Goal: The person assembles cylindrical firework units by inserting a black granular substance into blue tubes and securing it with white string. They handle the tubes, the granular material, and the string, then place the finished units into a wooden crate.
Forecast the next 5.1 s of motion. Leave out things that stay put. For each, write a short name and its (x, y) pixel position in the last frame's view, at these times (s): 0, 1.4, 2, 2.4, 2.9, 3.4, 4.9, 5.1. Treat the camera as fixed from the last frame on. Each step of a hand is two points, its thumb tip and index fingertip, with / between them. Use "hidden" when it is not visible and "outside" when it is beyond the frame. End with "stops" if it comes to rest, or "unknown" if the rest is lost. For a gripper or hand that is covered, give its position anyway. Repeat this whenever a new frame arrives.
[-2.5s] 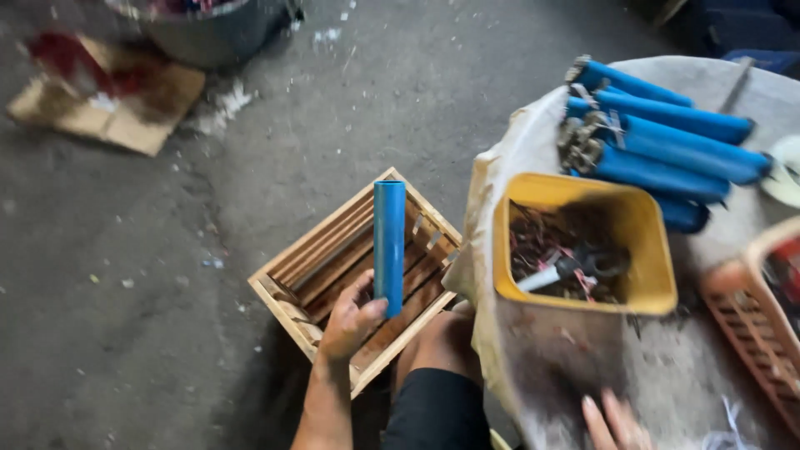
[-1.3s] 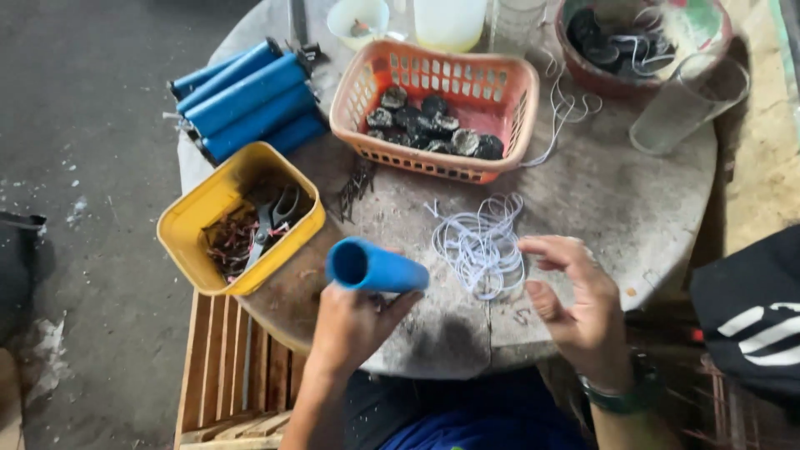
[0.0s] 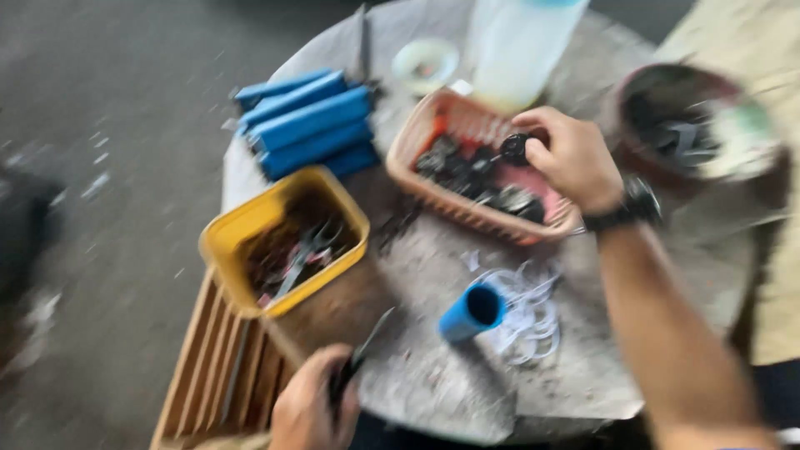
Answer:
round black cap: (518, 148) (510, 399) (455, 419) (464, 409) (457, 410) (505, 429) (472, 413) (481, 403)
black-handled hook tool: (351, 364) hidden (414, 440) (426, 426) (422, 422) (470, 443) hidden hidden
white string loop: hidden hidden hidden hidden (699, 243) (599, 387) (487, 423) (509, 425)
left hand: (351, 383)/(350, 353) (481, 431)/(500, 401) (449, 423)/(452, 423) (458, 416)/(457, 407) (448, 419)/(451, 409) (488, 437)/(493, 432) (461, 427)/(462, 431) (463, 432)/(463, 441)
right hand: (535, 146)/(517, 123) (514, 419)/(489, 376) (565, 308)/(550, 292) (481, 280)/(487, 273) (745, 216)/(728, 211) (619, 334)/(609, 324) (478, 437)/(475, 397) (491, 416)/(493, 391)

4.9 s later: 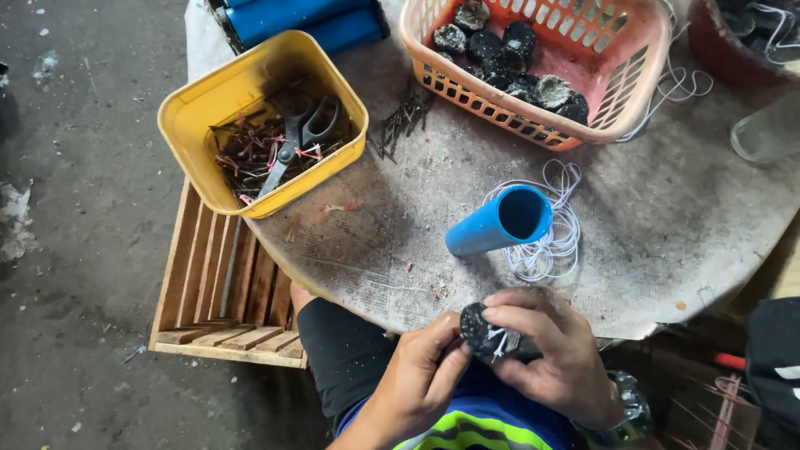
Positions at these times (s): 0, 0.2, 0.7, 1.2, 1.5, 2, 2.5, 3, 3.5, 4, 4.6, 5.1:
round black cap: (485, 330) (495, 321) (493, 316) (480, 312) (482, 314) (485, 314) (502, 297) (515, 287) (502, 296) (503, 300) (501, 318) (493, 356)
white string loop: (500, 341) (525, 344) (531, 340) (511, 332) (511, 333) (515, 333) (533, 309) (554, 289) (535, 296) (541, 299) (559, 322) (527, 325)
left hand: (472, 344)/(472, 348) (473, 349)/(472, 357) (401, 257)/(413, 237) (252, 94)/(255, 90) (257, 114)/(267, 119) (402, 143)/(397, 131) (396, 156)/(393, 166) (474, 299)/(469, 301) (501, 305)/(496, 301) (494, 296)/(498, 297) (492, 316)/(482, 323) (471, 347)/(468, 355)
right hand: (488, 354)/(490, 314) (506, 334)/(510, 308) (501, 321)/(510, 311) (488, 320)/(493, 305) (493, 323)/(493, 306) (497, 332)/(496, 309) (512, 306)/(514, 286) (525, 298)/(528, 270) (517, 302)/(505, 276) (513, 300)/(506, 280) (539, 319)/(515, 302) (568, 263)/(555, 261)

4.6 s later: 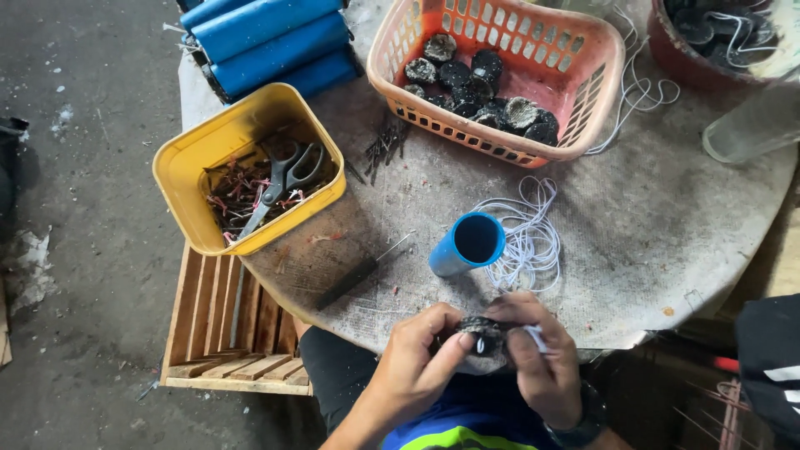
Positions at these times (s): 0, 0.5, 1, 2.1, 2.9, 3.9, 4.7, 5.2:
round black cap: (479, 336) (469, 375) (431, 361) hidden hidden (560, 239) (501, 244) (497, 248)
white string loop: (534, 337) (508, 341) (527, 314) hidden hidden hidden hidden hidden
left hand: (470, 335)/(462, 341) (447, 367)/(447, 375) (410, 358)/(423, 356) unknown
right hand: (514, 335)/(492, 319) (543, 278)/(530, 276) (582, 297)/(548, 285) (571, 293)/(539, 248) (575, 252)/(574, 188) (510, 279)/(488, 248) (511, 288)/(517, 204) (509, 291)/(516, 212)

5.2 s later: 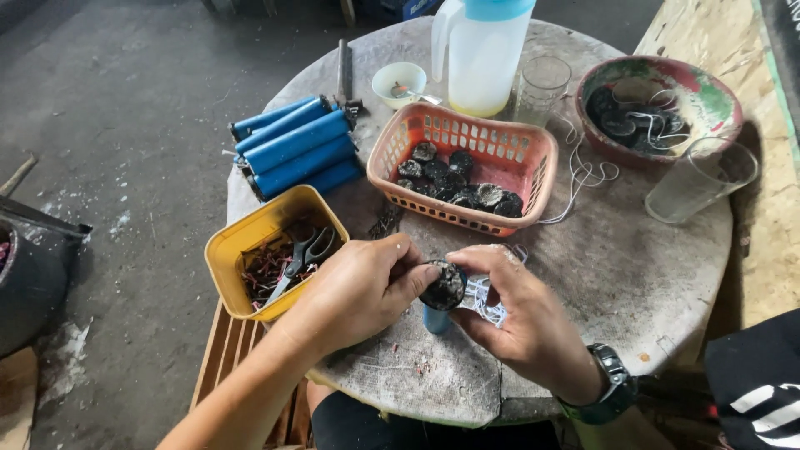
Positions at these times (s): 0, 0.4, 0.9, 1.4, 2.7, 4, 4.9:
blue plastic tube: (438, 314) (438, 314) (441, 314) (438, 318) (515, 282) (436, 345) (450, 345)
round black cap: (441, 285) (442, 282) (443, 282) (440, 286) (521, 212) hidden hidden
left hand: (437, 271)/(413, 278) (445, 283)/(430, 242) (455, 315)/(445, 262) (451, 320)/(438, 265) (421, 357)/(447, 355) (429, 332)/(405, 337) (433, 347)/(426, 339)
right hand: (451, 315)/(451, 260) (447, 311)/(450, 253) (452, 316)/(457, 254) (439, 319)/(439, 283) (541, 234)/(499, 224) (450, 345)/(435, 340) (450, 354)/(442, 343)

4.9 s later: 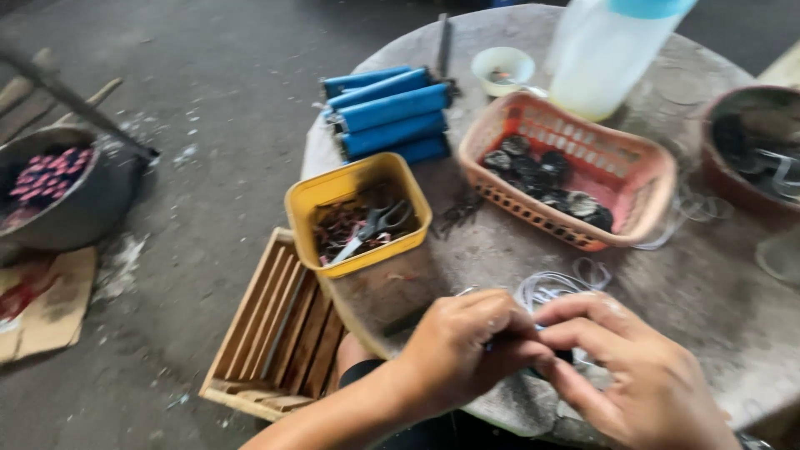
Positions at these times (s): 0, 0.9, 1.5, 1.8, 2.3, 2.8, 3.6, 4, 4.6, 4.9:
round black cap: hidden (482, 351) (475, 352) (484, 343) (479, 338) (472, 338) (479, 334) (485, 334) (500, 325) (506, 322)
white string loop: hidden (548, 364) (558, 360) (556, 366) (556, 362) (550, 363) (553, 345) (554, 337) stops
small rusty nail with pink tip: hidden hidden hidden (439, 260) hidden hidden (430, 271) (471, 345) (536, 356) (543, 347)
left hand: (547, 350)/(532, 340) (342, 210)/(340, 219) (363, 208)/(365, 204) (419, 269)/(423, 267) (407, 287)/(411, 290) (398, 289)/(413, 278) (398, 288)/(404, 284) (448, 340)/(446, 349) (509, 347)/(491, 366) (527, 338)/(515, 360)
right hand: (545, 360)/(536, 347) (543, 363)/(546, 368) (550, 355)/(546, 355) (551, 363)/(551, 367) (552, 364)/(550, 365) (544, 366)/(543, 367) (562, 353)/(554, 343) (556, 340)/(554, 338) (564, 348)/(564, 347) (571, 344)/(566, 343)

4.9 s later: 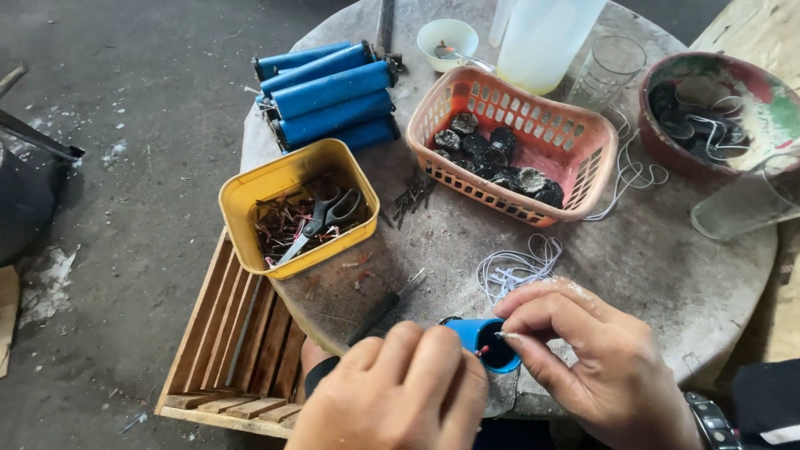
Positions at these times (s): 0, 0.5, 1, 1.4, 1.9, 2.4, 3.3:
blue plastic tube: (481, 341) (490, 331) (495, 330) (499, 332) (505, 333) (493, 324) (481, 330)
left hand: (464, 344)/(455, 368) (500, 345)/(482, 370) (500, 343)/(481, 368) (499, 345)/(484, 366) (486, 335)/(477, 354) (471, 326)/(460, 340) (478, 358)/(451, 361)
right hand: (515, 340)/(511, 338) (519, 337)/(512, 334) (517, 333)/(519, 328) (519, 334)/(517, 328) (522, 325)/(517, 330) (509, 330)/(501, 323) (499, 334)/(501, 329)

